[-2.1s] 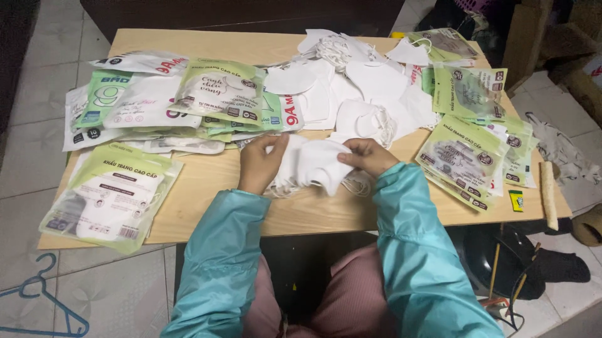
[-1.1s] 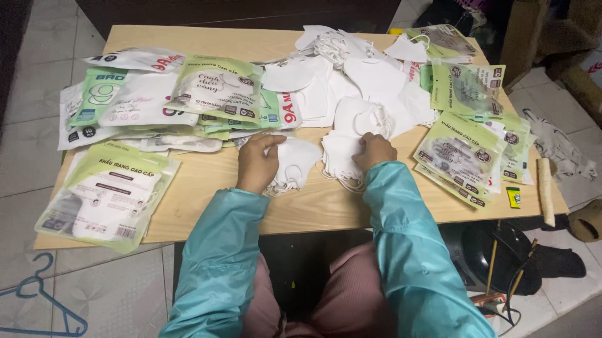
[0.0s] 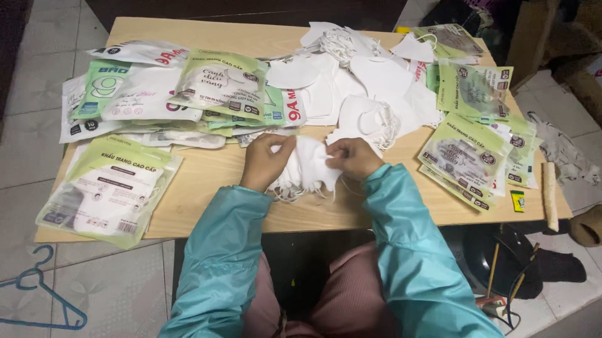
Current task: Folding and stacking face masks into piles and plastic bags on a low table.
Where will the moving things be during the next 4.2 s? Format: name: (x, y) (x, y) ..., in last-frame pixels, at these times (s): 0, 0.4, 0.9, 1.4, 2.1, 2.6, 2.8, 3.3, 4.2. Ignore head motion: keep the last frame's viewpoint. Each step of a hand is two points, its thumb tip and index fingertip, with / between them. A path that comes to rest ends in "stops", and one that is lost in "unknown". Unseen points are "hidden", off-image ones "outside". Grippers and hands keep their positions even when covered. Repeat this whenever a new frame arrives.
white face mask: (313, 162) (297, 162) (298, 162) hidden hidden hidden hidden hidden hidden
white face mask: hidden (342, 151) (345, 153) (330, 155) (302, 161) (300, 161) (301, 161) (301, 160) hidden
white face mask: hidden hidden hidden hidden (346, 149) (346, 149) (346, 149) (351, 139) (311, 163)
left hand: (292, 142)/(292, 143) (283, 145)/(284, 140) (281, 146)/(290, 141) (279, 145)/(284, 142) (281, 146)/(282, 140) (282, 145)/(286, 131) (282, 145)/(290, 134) (280, 145)/(288, 142) (290, 146)/(291, 141)
right hand: (327, 164)/(327, 152) (341, 151)/(347, 135) (358, 157)/(364, 145) (337, 155)/(341, 146) (358, 157)/(366, 141) (359, 155)/(369, 140) (364, 152)/(367, 144) (377, 126)/(379, 123) (354, 156)/(361, 139)

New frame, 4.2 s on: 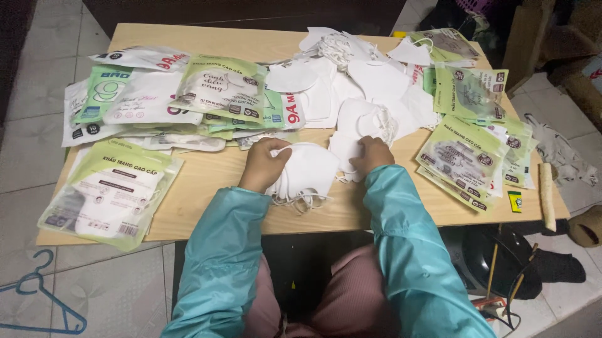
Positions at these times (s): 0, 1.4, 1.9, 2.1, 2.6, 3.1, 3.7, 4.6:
white face mask: (345, 150) (344, 144) (307, 171) (310, 169) (306, 168) (307, 169) hidden hidden
white face mask: hidden hidden hidden (345, 150) (345, 150) (359, 140) (335, 147) (296, 155)
left hand: (288, 151)/(289, 145) (286, 148)/(286, 148) (287, 150)/(289, 148) (290, 149)/(293, 148) (286, 145)/(287, 141) (289, 146)/(290, 143) (288, 145)/(288, 143) (286, 141)/(281, 116)
right hand: (353, 160)/(360, 143) (363, 129)/(363, 126) (326, 147)/(328, 143) (352, 157)/(362, 142) (362, 143)/(363, 141) (383, 124)/(385, 120) (355, 128)/(354, 124) (300, 150)/(309, 129)

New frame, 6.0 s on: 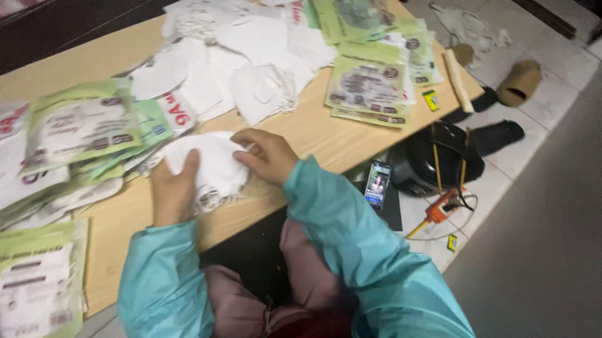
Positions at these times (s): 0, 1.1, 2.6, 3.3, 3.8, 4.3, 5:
stack of white face masks: (211, 169) (191, 170) (189, 157) (199, 169) (192, 165) (196, 165) (198, 166)
white face mask: (211, 161) (199, 161) (173, 148) hidden hidden hidden hidden
white face mask: hidden (255, 94) (255, 87) (196, 144) (189, 157) (196, 158) (198, 159)
left hand: (196, 148)/(190, 148) (174, 157)/(169, 155) (146, 151)/(144, 135) (139, 142)/(158, 135) (155, 150)/(156, 143) (173, 157)/(164, 134) (169, 156)/(172, 143)
right hand: (236, 155)/(234, 138) (364, 206)/(367, 183) (257, 115)/(257, 107) (230, 107)/(219, 103) (243, 113)/(241, 99) (244, 105)/(240, 102) (251, 108)/(243, 103)

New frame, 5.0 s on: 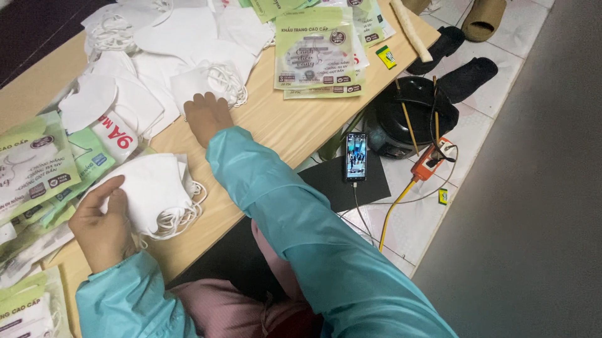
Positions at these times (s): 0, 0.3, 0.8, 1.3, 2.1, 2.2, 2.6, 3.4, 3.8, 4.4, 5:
stack of white face masks: (154, 194) (154, 194) (154, 195) (154, 195) (139, 203) (142, 203) (158, 185) (160, 182) (153, 194) (154, 190) (167, 188)
white face mask: (193, 86) (191, 88) (192, 89) (193, 92) (128, 193) (134, 195) (149, 179) (155, 174) hidden hidden hidden
white face mask: hidden hidden hidden hidden hidden hidden (197, 83) (203, 83) (111, 143) (149, 184) (164, 183)
left hand: (119, 193)/(118, 178) (119, 192)/(117, 179) (119, 194)/(119, 179) (118, 195)/(119, 180) (41, 194)/(93, 181) (94, 183)/(107, 189) (111, 182)/(106, 176) (124, 181)/(120, 168) (114, 188)/(108, 176) (115, 183)/(110, 179) (132, 178)/(133, 174)
right hand: (202, 116)/(192, 113) (195, 119)/(188, 117) (204, 120)/(195, 112) (198, 121)/(192, 118) (109, 185)/(113, 165) (114, 183)/(122, 174) (189, 126)/(186, 110) (218, 107)/(206, 101) (141, 115)/(137, 110) (174, 135)/(168, 124) (210, 118)/(201, 114)

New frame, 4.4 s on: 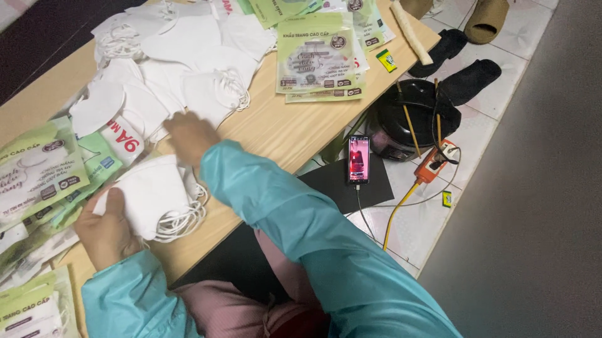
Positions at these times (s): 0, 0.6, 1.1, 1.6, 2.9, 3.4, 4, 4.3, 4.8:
stack of white face masks: (155, 197) (168, 196) (170, 197) (155, 198) (160, 187) (163, 182) (151, 187) stops
white face mask: (150, 192) (165, 190) (167, 191) (149, 192) hidden hidden hidden hidden hidden
white face mask: (205, 96) (205, 96) (206, 91) (134, 138) (148, 180) (151, 175) (135, 179) (137, 179) hidden
white face mask: hidden hidden hidden hidden hidden (208, 91) (205, 125) (205, 125) (191, 108)
left hand: (117, 191)/(113, 187) (133, 186)/(135, 182) (133, 189)/(131, 183) (107, 190)/(109, 188) (117, 183)/(97, 170) (140, 180)/(131, 167) (119, 184)/(114, 172) (122, 184)/(116, 172) (118, 177)/(118, 173)
right hand: (175, 143)/(170, 132) (212, 125)/(202, 122) (213, 123)/(201, 118) (154, 123)/(139, 119) (148, 158)/(148, 145) (181, 120)/(177, 117) (210, 110)/(220, 108) (215, 123)/(220, 95) (200, 103)/(200, 97)

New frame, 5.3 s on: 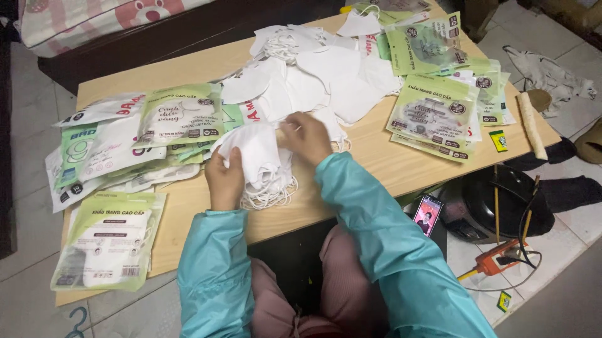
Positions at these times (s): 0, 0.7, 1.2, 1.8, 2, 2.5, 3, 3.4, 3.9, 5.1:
white face mask: hidden (311, 132) (270, 140) (255, 153) (259, 154) (258, 153) hidden hidden hidden hidden
white face mask: hidden hidden (317, 127) (317, 127) (310, 130) (308, 117) (265, 144) (257, 150) (259, 156) hidden
white face mask: hidden hidden hidden hidden hidden hidden (317, 126) (317, 126) (309, 129) (254, 155)
left hand: (235, 149)/(234, 143) (234, 153)/(237, 142) (253, 143)/(246, 141) (233, 151)/(227, 131) (234, 153)/(237, 141) (234, 146)/(235, 141) (237, 146)/(238, 141) (230, 148)/(230, 143) (236, 152)/(235, 150) (240, 155)/(221, 131)
right hand: (283, 125)/(285, 118) (326, 139)/(325, 133) (283, 146)/(280, 138) (320, 139)/(321, 127) (325, 139)/(325, 129) (320, 127)/(321, 119) (276, 145)/(272, 136) (316, 140)/(316, 128) (321, 137)/(321, 129) (313, 138)/(313, 130)

